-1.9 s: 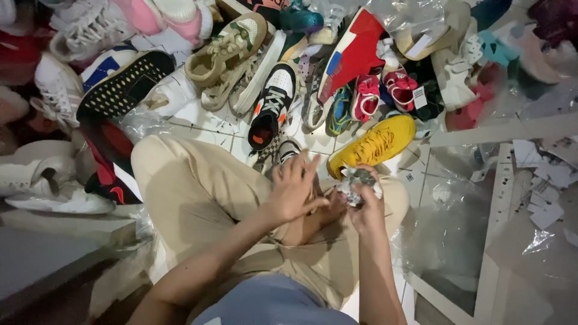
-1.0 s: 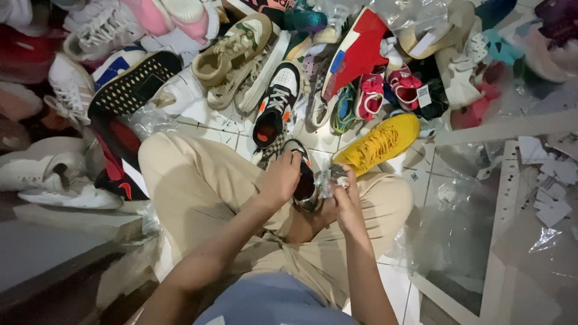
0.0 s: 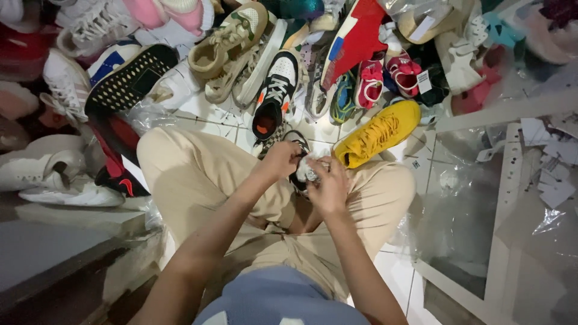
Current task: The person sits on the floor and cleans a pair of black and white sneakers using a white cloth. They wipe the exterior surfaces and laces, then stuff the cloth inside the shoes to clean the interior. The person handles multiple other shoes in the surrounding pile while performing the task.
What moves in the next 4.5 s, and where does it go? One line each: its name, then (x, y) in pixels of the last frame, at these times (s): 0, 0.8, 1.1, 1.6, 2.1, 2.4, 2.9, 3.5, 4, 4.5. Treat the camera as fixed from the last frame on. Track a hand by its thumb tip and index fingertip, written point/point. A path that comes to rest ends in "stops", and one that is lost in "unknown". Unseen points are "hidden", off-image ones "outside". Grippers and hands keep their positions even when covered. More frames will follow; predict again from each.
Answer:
left hand: (297, 156)/(298, 158) (299, 160)/(299, 161) (297, 164)/(292, 153) (297, 167)/(293, 161) (299, 164)/(295, 162) (298, 164)/(296, 162) (299, 170)/(297, 167) (304, 164)/(295, 168) (297, 168)/(291, 172) (290, 174)/(283, 176)
right hand: (308, 183)/(308, 163) (313, 180)/(311, 161) (308, 156)/(313, 148) (300, 170)/(307, 154) (304, 169)/(304, 149) (312, 170)/(303, 145) (307, 157)/(301, 146) (319, 168)/(320, 163) (310, 142)/(291, 154) (295, 136)/(295, 152)

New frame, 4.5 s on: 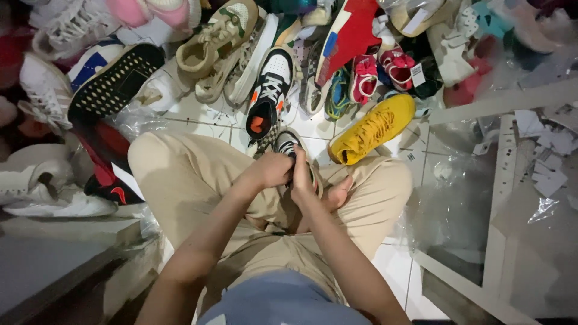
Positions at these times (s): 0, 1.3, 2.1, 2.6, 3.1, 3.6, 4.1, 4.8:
black, white and orange sneaker: (291, 155) (289, 158) (298, 168) stops
yellow sneaker: (372, 129) (372, 129) (374, 128) (445, 97) (430, 44) (426, 49) stops
folded cream cloth: hidden hidden hidden (382, 127) (382, 127) (370, 122) (360, 144) (331, 152)
left hand: (288, 174)/(281, 176) (287, 176)/(289, 172) (296, 170)/(289, 170) (298, 167)/(289, 168) (301, 166)/(292, 167) (300, 167)/(292, 168) (301, 176)/(286, 176) (302, 166)/(288, 158)
right hand: (294, 136)/(292, 151) (299, 142)/(287, 150) (344, 161)/(354, 144) (471, 88)/(479, 85) (410, 86)/(404, 77) (362, 144)/(387, 125) (372, 154)/(374, 153) (329, 161)/(333, 149)

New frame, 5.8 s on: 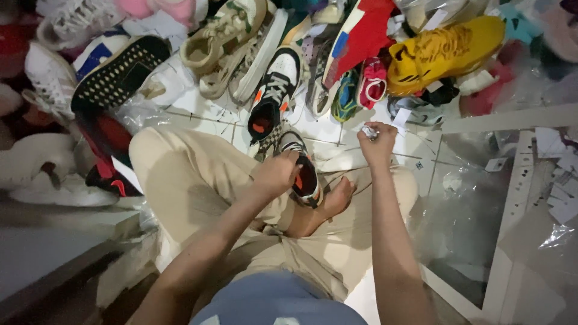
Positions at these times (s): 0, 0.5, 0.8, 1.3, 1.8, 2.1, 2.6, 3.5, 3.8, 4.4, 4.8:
black, white and orange sneaker: (300, 168) (300, 167) (297, 161) (303, 153) (308, 167) (315, 185) (316, 181) (301, 179) (292, 180) stops
small crumpled paper scrap: (369, 132) (314, 180) (304, 180) hidden hidden hidden hidden hidden hidden hidden hidden
left hand: (301, 165)/(297, 160) (300, 164)/(297, 162) (300, 171)/(300, 169) (304, 185)/(309, 189) (311, 197)/(320, 199) (327, 197)/(325, 197) (323, 201)/(327, 201) (302, 202)/(281, 164) (294, 197)/(271, 168) (294, 192)/(273, 171) (289, 192)/(273, 170)
right hand: (361, 133)/(368, 125) (320, 188)/(313, 170) (301, 188)/(311, 174) (314, 193)/(312, 159) (312, 183)/(309, 172) (319, 212)/(311, 175) (321, 207)/(313, 177) (306, 196)/(307, 163) (302, 192)/(300, 166) (297, 181)/(297, 164) (311, 84)/(315, 61)

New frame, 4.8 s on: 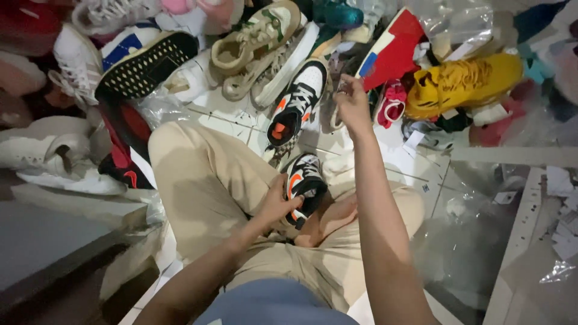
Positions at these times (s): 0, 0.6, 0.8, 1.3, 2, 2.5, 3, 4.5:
black, white and orange sneaker: (305, 187) (304, 155) (306, 145) (301, 161) (322, 176) (320, 197) (318, 200) (329, 200)
white stuffing cloth: hidden hidden hidden hidden (361, 107) (346, 190) (337, 201) (396, 180)
left hand: (303, 199)/(287, 176) (302, 200)/(287, 175) (302, 197)/(286, 172) (300, 198)/(287, 173) (313, 171)/(299, 147) (317, 176)/(297, 157) (312, 185)/(302, 167) (315, 187)/(317, 179)
right hand: (336, 97)/(342, 76) (336, 36)/(339, 42) (335, 39)/(339, 40) (350, 44)/(344, 48) (358, 126)/(361, 127) (362, 198)/(363, 176) (341, 198)/(344, 184) (405, 178)/(409, 170)

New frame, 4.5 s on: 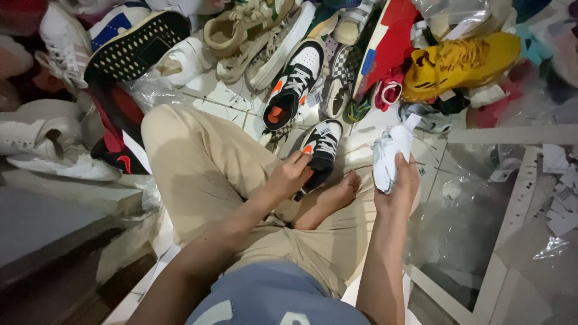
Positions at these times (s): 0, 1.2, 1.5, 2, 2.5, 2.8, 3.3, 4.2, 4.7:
black, white and orange sneaker: (319, 156) (300, 149) stops
black, white and orange sneaker: (294, 84) (294, 84) (294, 84) (296, 84) (248, 71) (228, 74) (294, 124) (293, 126) (291, 129)
white stuffing cloth: (391, 157) (363, 159) (347, 158) (319, 166) (333, 158) (310, 158) (324, 163) (326, 162) (311, 144)
left hand: (310, 167)/(312, 159) (295, 160)/(289, 155) (275, 140)/(274, 130) (269, 141)/(276, 121) (231, 122)/(234, 115) (219, 126)/(220, 118) (280, 170)/(282, 159) (285, 141)/(300, 123) (285, 142)/(298, 131)
right hand: (400, 154)/(404, 146) (361, 155)/(376, 143) (347, 155)/(358, 146) (312, 161)/(326, 151) (328, 155)/(342, 145) (310, 152)/(319, 147) (322, 163)/(330, 150) (325, 161)/(330, 139) (284, 164)/(304, 142)

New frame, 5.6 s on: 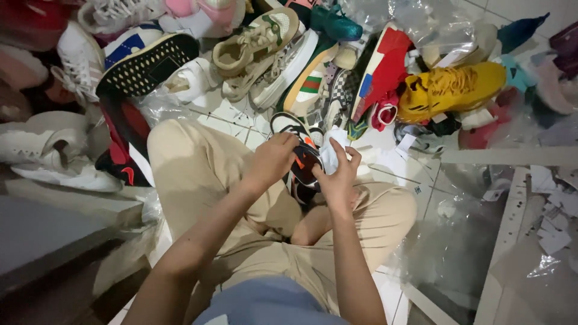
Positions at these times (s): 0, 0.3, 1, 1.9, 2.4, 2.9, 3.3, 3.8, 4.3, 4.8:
black, white and orange sneaker: (296, 149) (297, 148) (295, 148) (290, 148) (287, 152) (286, 150) (282, 150) (278, 151) (276, 149) (280, 152)
white stuffing cloth: (333, 151) (330, 151) (332, 154) (304, 182) (326, 177) (299, 170) hidden hidden hidden (288, 171)
left hand: (292, 153)/(297, 145) (299, 154)/(299, 158) (295, 157)/(296, 160) (286, 157)/(295, 153) (286, 161)/(290, 161) (285, 158)/(289, 160) (284, 160)/(287, 159) (281, 158)/(285, 146) (279, 160)/(280, 158) (279, 157)/(280, 153)
right hand: (316, 167)/(333, 140) (316, 165)/(330, 137) (311, 175)/(327, 144) (304, 188)/(302, 170) (327, 186)/(328, 165) (304, 180)/(301, 163) (297, 175)/(303, 163) (293, 179)/(294, 163) (284, 178)/(284, 162) (284, 180)/(287, 165)

